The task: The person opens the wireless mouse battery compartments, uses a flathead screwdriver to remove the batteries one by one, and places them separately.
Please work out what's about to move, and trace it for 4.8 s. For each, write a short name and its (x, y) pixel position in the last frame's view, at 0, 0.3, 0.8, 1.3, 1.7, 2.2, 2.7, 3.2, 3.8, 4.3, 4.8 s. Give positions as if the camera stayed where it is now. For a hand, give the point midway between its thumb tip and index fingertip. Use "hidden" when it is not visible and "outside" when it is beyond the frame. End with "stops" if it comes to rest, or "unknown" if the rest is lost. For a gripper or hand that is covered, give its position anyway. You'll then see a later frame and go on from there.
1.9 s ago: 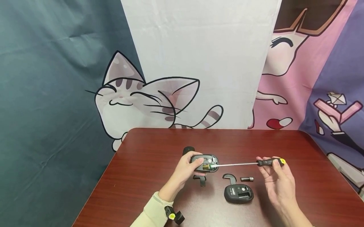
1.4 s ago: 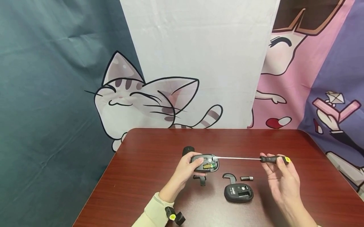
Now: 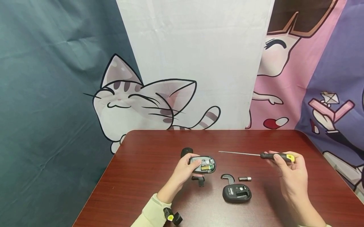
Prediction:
black and yellow screwdriver: (263, 156) (262, 155) (260, 155) (262, 161) (262, 163) (262, 165) (264, 165) (264, 168) stops
right hand: (282, 155) (280, 154) (268, 158) (269, 164) (266, 168) (267, 170) (268, 171) (268, 177) (268, 175) (268, 175) (258, 163)

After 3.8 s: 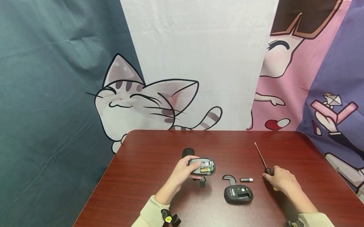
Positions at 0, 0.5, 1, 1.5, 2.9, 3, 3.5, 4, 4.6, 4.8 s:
gold and green battery: (206, 170) (205, 169) (206, 170) (206, 170) (211, 172) stops
right hand: (269, 177) (269, 176) (260, 164) (249, 164) (224, 173) (223, 173) (220, 174) (218, 175) stops

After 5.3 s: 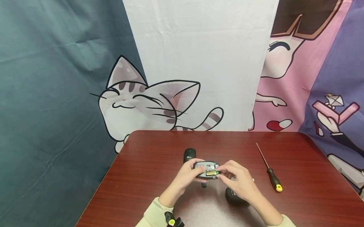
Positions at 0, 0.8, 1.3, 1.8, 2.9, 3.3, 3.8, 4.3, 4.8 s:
black wireless mouse: (207, 170) (203, 170) (199, 170) (194, 172) (197, 188) (201, 194) (203, 195) (207, 195) (206, 195)
left hand: (205, 166) (201, 166) (197, 167) (192, 169) (196, 184) (198, 190) (200, 192) stops

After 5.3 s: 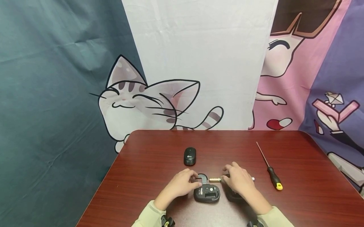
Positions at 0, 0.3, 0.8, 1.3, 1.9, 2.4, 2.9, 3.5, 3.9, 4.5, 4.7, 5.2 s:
black wireless mouse: (190, 156) (190, 156) (190, 156) (190, 156) (190, 156) (190, 157) (190, 156) (191, 153) (194, 147) (203, 143) (207, 146) (214, 154)
black battery cover: hidden hidden hidden hidden hidden hidden hidden hidden hidden hidden (208, 143) (216, 145)
left hand: (199, 181) (196, 170) (192, 157) (188, 156) (187, 157) (187, 157) (188, 156) (189, 153) (192, 147) (201, 144) (204, 145) (210, 150)
right hand: (223, 175) (226, 171) (222, 163) (204, 157) (195, 159) (192, 159) (192, 157) (193, 153) (195, 148) (205, 143) (209, 144) (218, 149)

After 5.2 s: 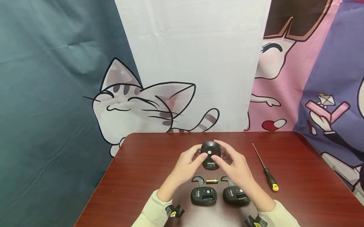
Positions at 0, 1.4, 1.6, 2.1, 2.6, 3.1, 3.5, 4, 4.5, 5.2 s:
black wireless mouse: (210, 156) (215, 166) (215, 166) (216, 168) (216, 169) stops
black battery cover: (212, 147) (216, 154) (216, 155) (217, 155) (217, 157) (217, 156) (216, 155) stops
left hand: (207, 152) (212, 159) (212, 158) (212, 157) (212, 158) (213, 158) (214, 162) stops
right hand: (214, 150) (218, 158) stops

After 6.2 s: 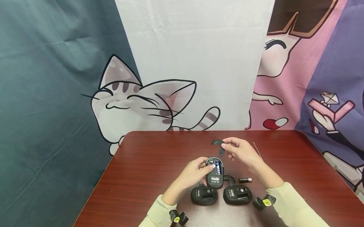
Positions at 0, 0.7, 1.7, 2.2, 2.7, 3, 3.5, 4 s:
black wireless mouse: (214, 173) (212, 172) (208, 170) (209, 169) (209, 169) (209, 167) (210, 167) (208, 165)
black battery cover: (220, 144) (223, 144) (226, 151) stops
left hand: (213, 166) (210, 166) (207, 163) (207, 166) (207, 165) (207, 162) (207, 163) (205, 160)
right hand: (222, 145) (225, 145) (228, 151) (229, 150) (229, 150) (231, 148) (239, 147) (250, 150)

